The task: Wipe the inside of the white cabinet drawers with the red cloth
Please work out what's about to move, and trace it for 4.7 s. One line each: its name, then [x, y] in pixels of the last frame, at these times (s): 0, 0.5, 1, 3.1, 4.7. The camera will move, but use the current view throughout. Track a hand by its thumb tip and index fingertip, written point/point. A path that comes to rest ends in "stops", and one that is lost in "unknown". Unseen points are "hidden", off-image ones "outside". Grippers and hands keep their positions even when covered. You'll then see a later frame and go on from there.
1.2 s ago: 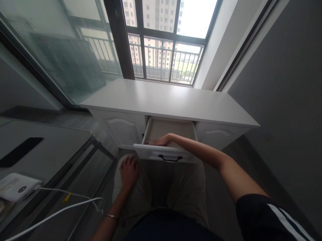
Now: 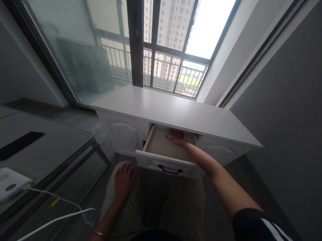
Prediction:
red patterned cloth: [176, 134] [173, 143] [169, 156] hidden hidden

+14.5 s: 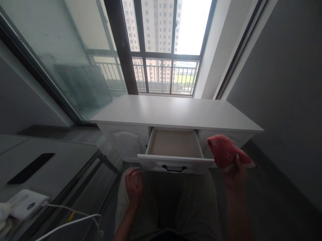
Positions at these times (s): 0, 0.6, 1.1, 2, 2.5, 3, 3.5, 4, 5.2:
left hand: [138, 175]/[140, 172] [179, 172]/[178, 172] [176, 171]/[178, 171] [177, 159]/[177, 162] [177, 150]/[176, 151] [178, 139]/[177, 139] [178, 139]/[177, 139] [177, 138]/[177, 139] [176, 158]/[175, 151]
right hand: [235, 156]/[233, 149] [237, 160]/[235, 154] [240, 161]/[239, 156] [239, 161]/[238, 155] [240, 163]/[240, 158] [241, 164]/[239, 157] [240, 165]/[239, 156] [246, 170]/[240, 158] [251, 175]/[249, 164]

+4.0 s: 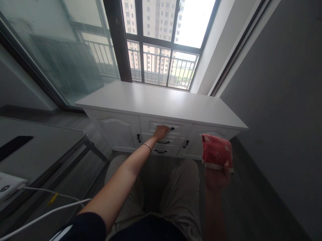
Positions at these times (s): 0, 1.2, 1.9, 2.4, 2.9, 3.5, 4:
left hand: [169, 130]/[169, 131] [167, 149]/[166, 143] [166, 151]/[167, 143] [167, 151]/[167, 143] [168, 151]/[168, 144] [164, 155]/[165, 150] [163, 169]/[164, 160]
right hand: [227, 161]/[224, 150] [231, 165]/[231, 156] [226, 162]/[225, 155] [225, 162]/[223, 154] [224, 162]/[223, 155] [219, 161]/[218, 154] [216, 163]/[215, 155]

